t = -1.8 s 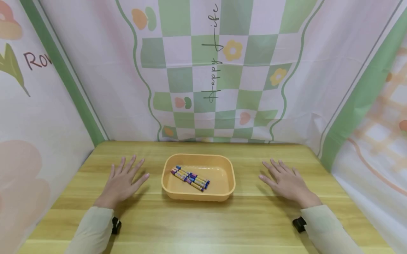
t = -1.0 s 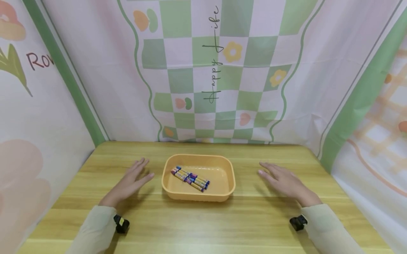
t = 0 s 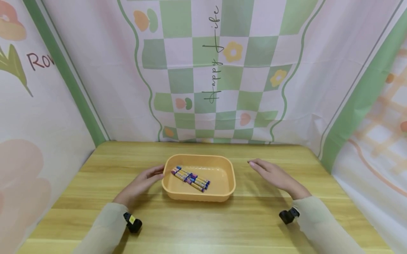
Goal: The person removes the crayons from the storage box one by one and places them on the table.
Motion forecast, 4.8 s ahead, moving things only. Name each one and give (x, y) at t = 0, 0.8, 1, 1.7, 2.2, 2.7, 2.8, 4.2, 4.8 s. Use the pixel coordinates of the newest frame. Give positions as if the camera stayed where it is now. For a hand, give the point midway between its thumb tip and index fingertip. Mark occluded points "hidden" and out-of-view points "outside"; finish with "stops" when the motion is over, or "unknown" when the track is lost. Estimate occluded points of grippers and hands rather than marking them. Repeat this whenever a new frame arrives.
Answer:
pink crayon: (202, 180) (202, 180) (202, 180) (202, 180) (202, 180) (203, 179) (202, 180) (240, 159) (252, 175)
right hand: (259, 162) (234, 157) (228, 156) (209, 162) (206, 173) (206, 176) (207, 176) (245, 157) (257, 173)

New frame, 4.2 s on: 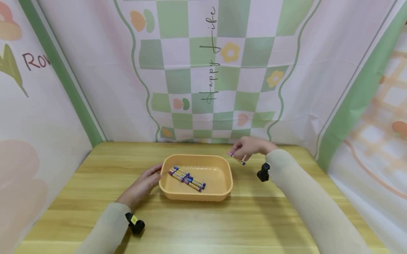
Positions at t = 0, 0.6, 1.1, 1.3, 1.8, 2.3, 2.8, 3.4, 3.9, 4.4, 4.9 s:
pink crayon: (237, 159) (249, 176) stops
dark purple crayon: (197, 182) (197, 182) (197, 182) (197, 182) (197, 182) (197, 182) (197, 182) (198, 182) (198, 181) (204, 167) (230, 158)
right hand: (242, 157) (254, 173) (255, 173) (256, 169) (242, 157) (217, 159) (203, 172) (203, 178) (203, 178) (211, 166) (237, 157)

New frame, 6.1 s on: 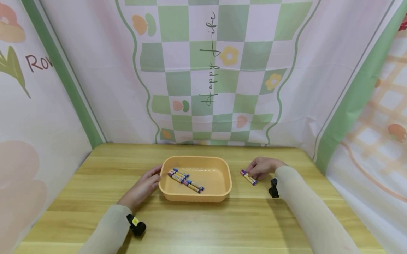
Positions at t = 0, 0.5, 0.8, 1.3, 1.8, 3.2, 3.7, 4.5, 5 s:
light blue crayon: (196, 185) (196, 185) (196, 185) (196, 185) (196, 185) (197, 183) (212, 166) (248, 167) (252, 176)
right hand: (257, 175) (254, 165) (243, 159) (222, 159) (206, 171) (202, 181) (218, 163) (256, 165) (259, 174)

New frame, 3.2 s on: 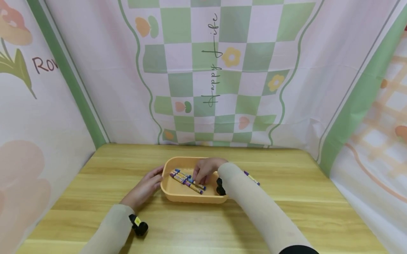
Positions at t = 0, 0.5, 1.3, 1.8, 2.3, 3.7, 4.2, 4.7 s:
light blue crayon: (198, 184) (214, 167) (250, 168) (254, 178) stops
right hand: (204, 182) (220, 164) (258, 167) (261, 175) (263, 171) (205, 173) (200, 185) (202, 187)

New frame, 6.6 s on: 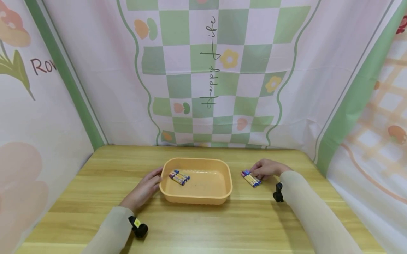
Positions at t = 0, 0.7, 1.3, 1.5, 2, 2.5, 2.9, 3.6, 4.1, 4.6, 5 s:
dark blue crayon: (182, 174) (182, 174) (182, 174) (182, 174) (182, 174) (183, 174) (183, 175) (196, 163) (237, 158) (256, 174) (256, 176)
right hand: (260, 174) (247, 156) (214, 156) (204, 162) (191, 172) (192, 174) (194, 177) (209, 164) (248, 160) (267, 175) (268, 178)

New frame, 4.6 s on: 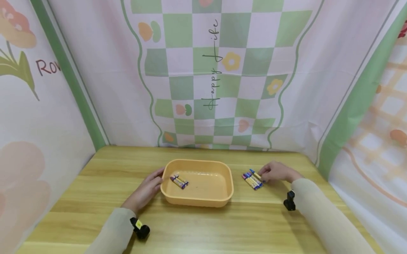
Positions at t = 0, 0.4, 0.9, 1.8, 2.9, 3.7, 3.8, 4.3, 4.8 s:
white crayon: (181, 180) (181, 180) (181, 180) (181, 180) (182, 179) (183, 179) (183, 178) (200, 163) (242, 161)
right hand: (268, 178) (269, 180) (265, 171) (220, 162) (191, 178) (193, 179) (193, 178) (210, 163) (253, 162)

